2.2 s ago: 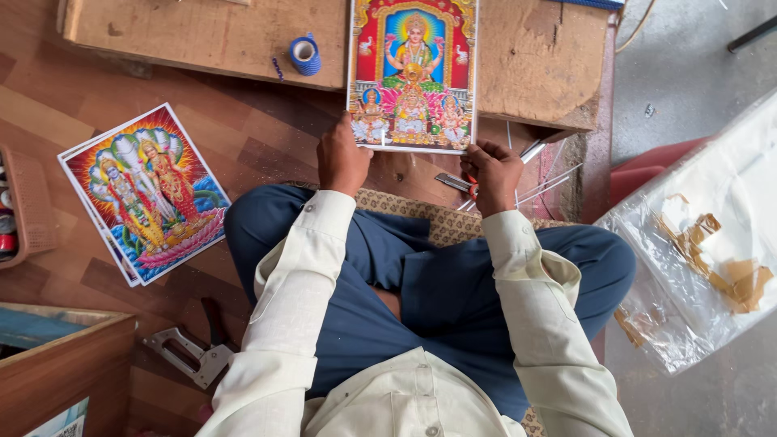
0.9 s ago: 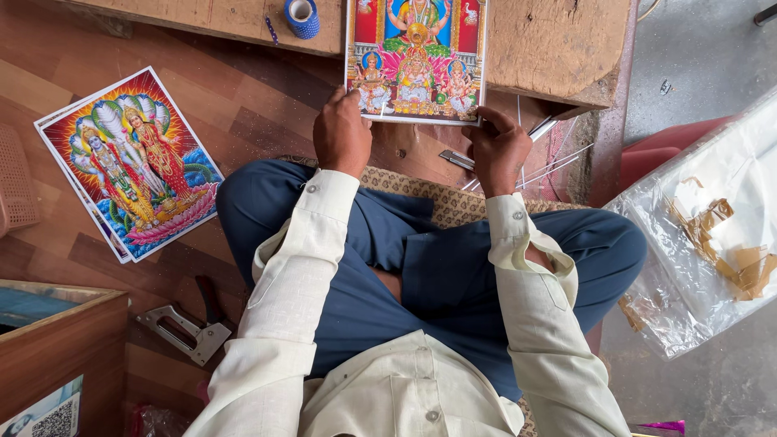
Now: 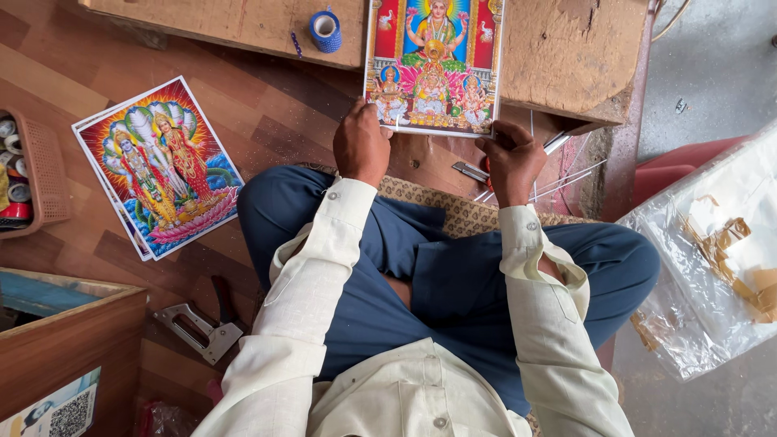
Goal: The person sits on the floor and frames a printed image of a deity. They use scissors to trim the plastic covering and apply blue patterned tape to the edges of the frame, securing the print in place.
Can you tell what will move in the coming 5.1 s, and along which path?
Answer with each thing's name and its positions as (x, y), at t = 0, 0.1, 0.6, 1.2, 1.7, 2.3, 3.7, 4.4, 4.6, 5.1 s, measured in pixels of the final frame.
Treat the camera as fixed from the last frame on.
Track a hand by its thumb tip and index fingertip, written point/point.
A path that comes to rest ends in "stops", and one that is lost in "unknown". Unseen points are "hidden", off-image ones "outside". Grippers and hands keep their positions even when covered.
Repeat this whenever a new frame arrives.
orange-handled scissors: (516, 155) (516, 155) (516, 155) (516, 155) (516, 155) (516, 155) (531, 163) (518, 166) (505, 171) (520, 183)
left hand: (388, 130)/(378, 114) (387, 130)/(377, 116) (389, 130)/(375, 113) (389, 130)/(374, 115) (390, 132)/(377, 119) (430, 58)/(444, 34) (430, 70)/(443, 42) (434, 66)/(442, 36) (433, 71)/(441, 43) (429, 73)/(444, 40)
right hand: (479, 140)/(494, 125) (479, 140)/(495, 124) (479, 138)/(492, 125) (479, 138)/(492, 124) (480, 138)/(492, 124) (478, 138)/(494, 121) (506, 164)/(545, 176) (498, 165)/(537, 171) (501, 154)/(502, 166) (518, 194)/(500, 202)

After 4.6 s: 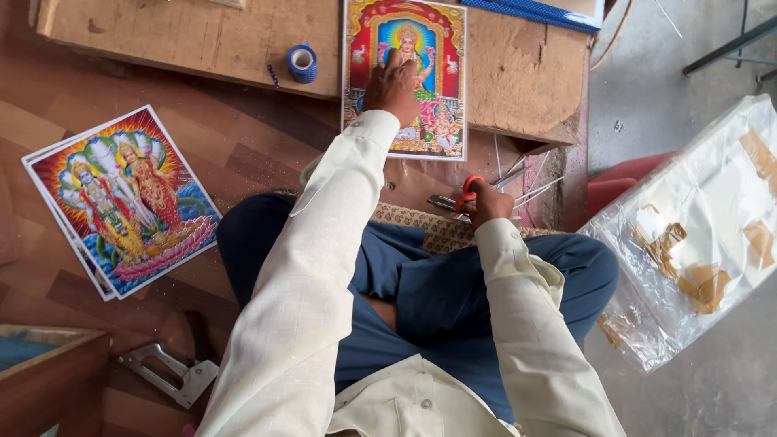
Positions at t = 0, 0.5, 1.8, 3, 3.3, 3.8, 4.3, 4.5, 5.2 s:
orange-handled scissors: (482, 191) (495, 207) (474, 200) (479, 196) (480, 196) (478, 196) (476, 183) (477, 181) (479, 165)
right hand: (471, 174)/(472, 185) (492, 211)/(475, 219) (456, 210)/(453, 206) (467, 202)/(459, 202) (466, 203)/(460, 202) (466, 204)/(461, 205) (463, 188)/(458, 195) (465, 188)/(458, 196) (468, 169)/(465, 187)

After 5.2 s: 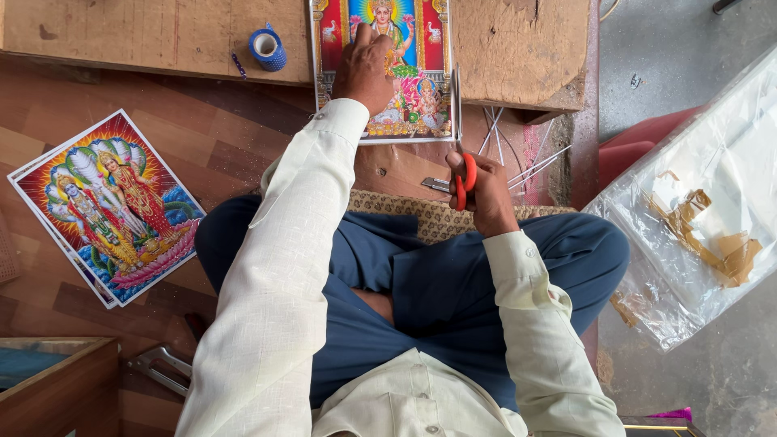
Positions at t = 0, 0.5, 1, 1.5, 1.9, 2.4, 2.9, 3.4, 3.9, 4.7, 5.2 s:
orange-handled scissors: (461, 151) (460, 149) (460, 132) (460, 133) (458, 116) (459, 118) (458, 99) (459, 99) (457, 83) (455, 67) (455, 54)
right hand: (454, 153)/(453, 172) (450, 155)/(447, 160) (452, 137)/(453, 157) (449, 139)/(451, 155) (451, 119)/(454, 141) (448, 123)/(452, 139) (449, 102)/(450, 120) (449, 101)/(452, 120) (447, 87)/(452, 108) (448, 68)/(451, 87) (446, 50)/(455, 74)

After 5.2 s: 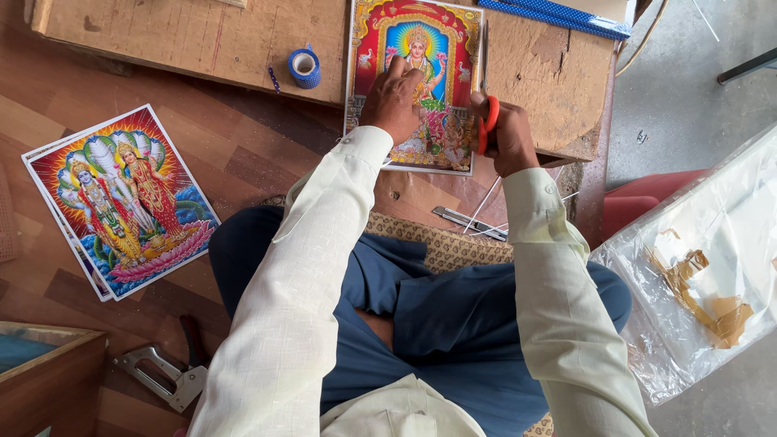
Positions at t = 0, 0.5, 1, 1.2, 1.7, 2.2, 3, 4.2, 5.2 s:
orange-handled scissors: (484, 96) (484, 94) (484, 81) (485, 81) (545, 99) (554, 158) (526, 210) (442, 202) (442, 202)
left hand: (418, 112)/(419, 83) (418, 112)/(420, 83) (420, 112)/(420, 82) (420, 112)/(419, 82) (416, 109)/(417, 82) (424, 111)/(421, 85) (342, 138)/(332, 111) (349, 103)/(340, 93) (351, 101)/(352, 103)
right hand: (477, 92)/(481, 114) (472, 96)/(480, 113) (475, 80)/(474, 95) (473, 84)/(474, 93) (538, 82)/(527, 106) (548, 144)/(539, 155) (519, 212)/(524, 177) (465, 161)/(470, 160) (491, 151)/(487, 154)

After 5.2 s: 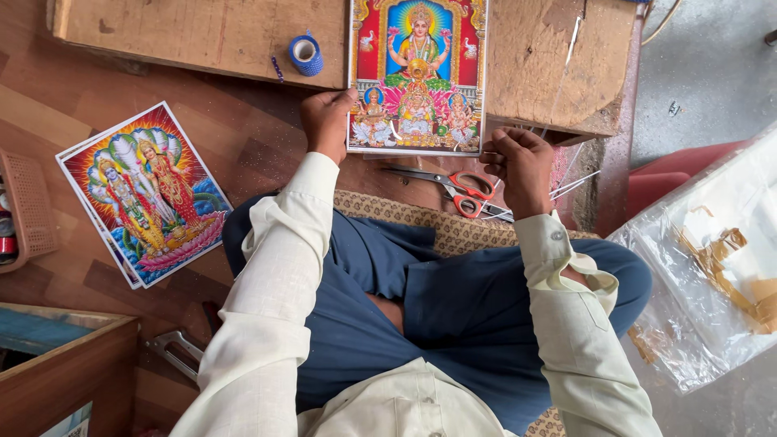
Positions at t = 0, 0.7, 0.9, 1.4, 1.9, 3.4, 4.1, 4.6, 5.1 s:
left hand: (354, 86)/(356, 88) (353, 85)/(354, 89) (353, 85)/(354, 88) (353, 86)/(355, 88) (353, 85)/(355, 87) (370, 153)/(356, 115) (384, 156)/(346, 107) (379, 154)/(367, 127) (384, 157)/(365, 128)
right hand: (499, 130)/(496, 133) (472, 142)/(484, 141) (472, 139)/(476, 142) (474, 140)/(479, 143) (473, 140)/(478, 143) (463, 159)/(477, 131) (471, 149)/(489, 130) (475, 149)/(492, 127) (485, 133)/(488, 128)

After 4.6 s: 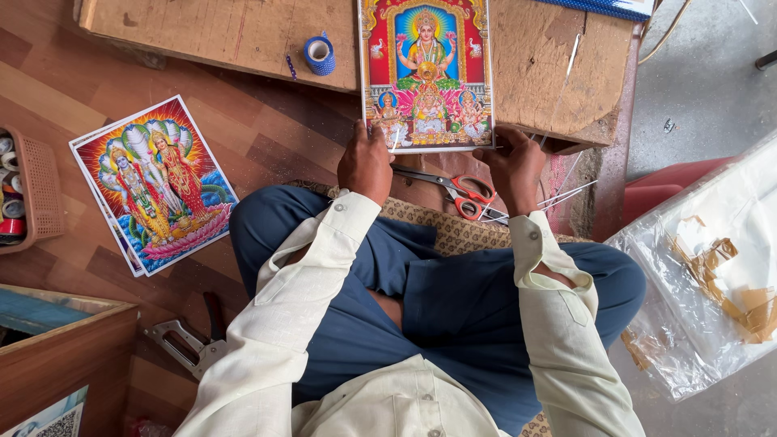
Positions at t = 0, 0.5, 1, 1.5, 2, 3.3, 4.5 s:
clear plastic sheet: (426, 75) (425, 76) (426, 75) (426, 78) (427, 79) (424, 77) (423, 133)
left hand: (386, 153)/(375, 126) (390, 155)/(373, 127) (370, 124)/(363, 105) (371, 122)/(364, 103) (370, 121)/(363, 104) (386, 125)/(360, 98) (476, 174)/(469, 176)
right hand: (478, 152)/(495, 131) (487, 137)/(491, 133) (488, 137)/(492, 130) (487, 138)/(493, 131) (487, 137)/(492, 131) (486, 139)/(487, 142) (481, 163)/(475, 166)

